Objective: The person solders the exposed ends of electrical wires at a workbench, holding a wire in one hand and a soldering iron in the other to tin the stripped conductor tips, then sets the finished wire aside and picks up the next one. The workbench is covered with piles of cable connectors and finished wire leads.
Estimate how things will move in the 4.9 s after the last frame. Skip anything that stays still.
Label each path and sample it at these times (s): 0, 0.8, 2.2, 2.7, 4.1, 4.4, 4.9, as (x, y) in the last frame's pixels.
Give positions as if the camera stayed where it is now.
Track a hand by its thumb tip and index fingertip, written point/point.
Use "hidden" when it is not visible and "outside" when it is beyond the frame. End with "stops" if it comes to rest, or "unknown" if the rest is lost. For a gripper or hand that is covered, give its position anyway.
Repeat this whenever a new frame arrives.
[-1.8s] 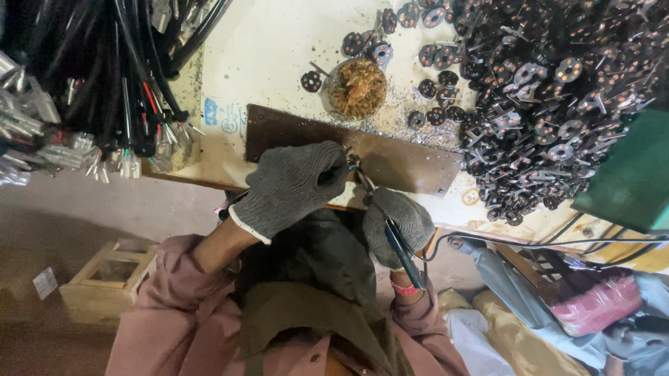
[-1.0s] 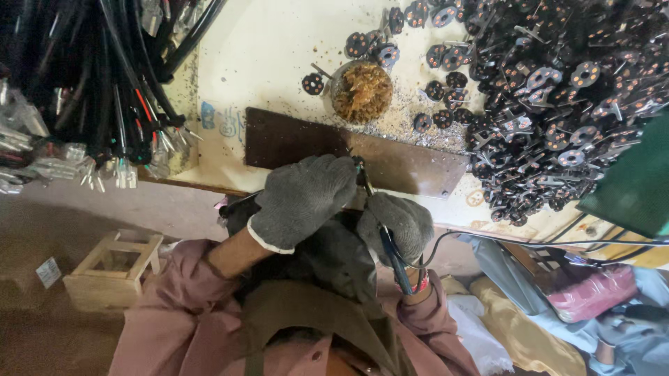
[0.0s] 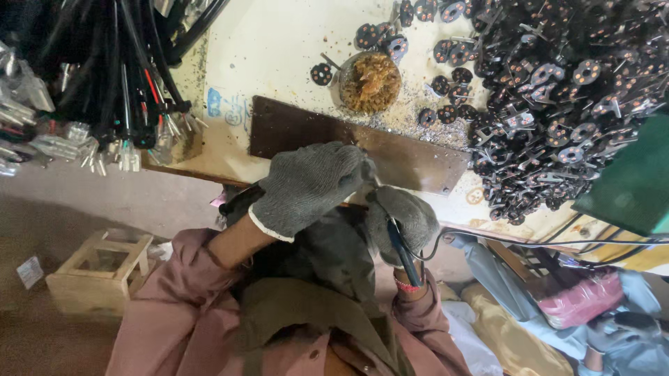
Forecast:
soldering iron with blue handle: (395, 232) (394, 229) (422, 224) (379, 198) (405, 221) (405, 216) (421, 217)
black cable with red and green wires: (245, 196) (243, 197) (236, 191) (238, 189) (346, 175) (355, 173) (322, 77)
round black contact disc with pin: (363, 157) (364, 158) (354, 160) hidden (347, 151) (354, 159) (310, 39)
left hand: (357, 178)/(354, 164) (354, 180)/(348, 173) (347, 172)/(344, 165) (349, 183)/(342, 170) (340, 194)/(343, 184) (346, 191)/(349, 190) (327, 101)/(319, 86)
right hand: (373, 207)/(381, 197) (373, 203)/(385, 192) (409, 212)/(412, 202) (359, 164)/(382, 153) (360, 195)/(394, 184) (369, 191)/(406, 183) (395, 184)/(427, 185)

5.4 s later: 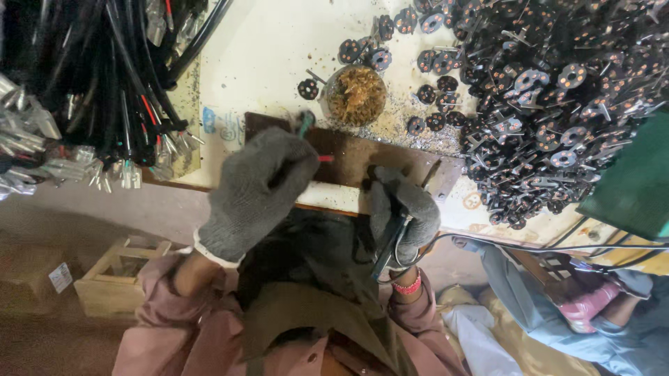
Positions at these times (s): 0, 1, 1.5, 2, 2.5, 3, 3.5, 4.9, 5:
soldering iron with blue handle: (399, 225) (384, 216) (385, 217) (384, 236) (380, 243) (386, 239) (381, 241) (422, 253) (424, 220)
black cable with red and green wires: (316, 151) (239, 204) (238, 204) (240, 205) (245, 209) (247, 210) (247, 210) (224, 209) (227, 206)
round black contact disc with pin: (305, 119) (339, 155) (354, 171) (352, 170) (352, 170) (352, 168) (353, 173) (324, 164) (331, 162)
left hand: (314, 160)/(309, 153) (342, 183)/(340, 172) (344, 179)/(338, 169) (347, 180)/(339, 174) (348, 194)/(345, 177) (347, 194)/(348, 174) (349, 192)/(348, 178) (318, 169)/(317, 160) (323, 171)/(321, 162)
right hand: (378, 182)/(390, 179) (351, 190)/(370, 173) (356, 185)/(374, 171) (368, 217)/(375, 208) (363, 214)/(370, 212) (364, 217)/(376, 210) (364, 217)/(373, 210) (410, 240)/(416, 219) (411, 189)/(417, 179)

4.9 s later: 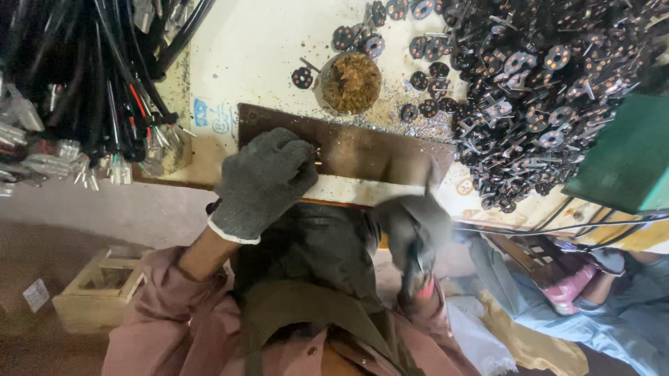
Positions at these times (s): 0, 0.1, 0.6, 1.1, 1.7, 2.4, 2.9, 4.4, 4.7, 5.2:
soldering iron with blue handle: (418, 240) (418, 208) (422, 205) (368, 215) (400, 223) (401, 202) (401, 196) (402, 216) (395, 212) (408, 210)
black cable with red and green wires: (216, 206) (220, 202) (220, 203) (217, 204) (233, 203) (299, 189) hidden hidden hidden hidden
round black contact disc with pin: (317, 157) (325, 154) (323, 153) (324, 149) (342, 161) (346, 183) hidden hidden hidden hidden
round black contact disc with pin: (419, 80) (419, 80) (377, 159) (369, 160) (369, 148) stops
black cable with red and green wires: hidden hidden hidden hidden hidden hidden hidden (342, 198) (327, 185) (331, 196)
left hand: (311, 162)/(310, 153) (316, 164)/(314, 155) (316, 166)/(317, 157) (314, 162)/(313, 153) (332, 174)/(332, 163) (292, 191)/(299, 164) (272, 130)/(254, 118) (333, 203)/(333, 195) (319, 193)/(319, 181) (326, 206)/(330, 189)
right hand: (406, 229)/(410, 208) (404, 178)/(409, 168) (400, 168)/(412, 156) (363, 184)/(364, 165) (386, 204)/(399, 191) (380, 171)/(401, 163) (383, 166)/(401, 158) (385, 192)/(393, 181) (399, 202)/(401, 178) (363, 183)/(402, 165)

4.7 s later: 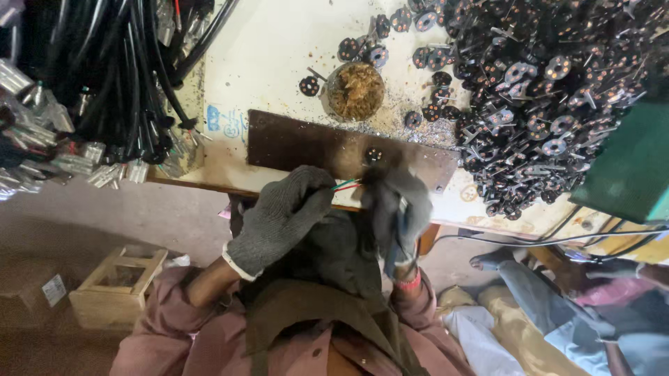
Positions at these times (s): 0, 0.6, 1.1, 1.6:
soldering iron with blue handle: (398, 217) (413, 216) (364, 236) (367, 232)
black cable with red and green wires: (332, 189) (336, 200) (210, 119) (260, 134)
left hand: (325, 197)/(325, 186) (331, 210)/(335, 193) (209, 131)/(248, 122) (256, 156)/(293, 152)
right hand: (402, 207)/(406, 184) (368, 189)/(407, 171) (326, 225)/(339, 206) (334, 236)/(348, 204)

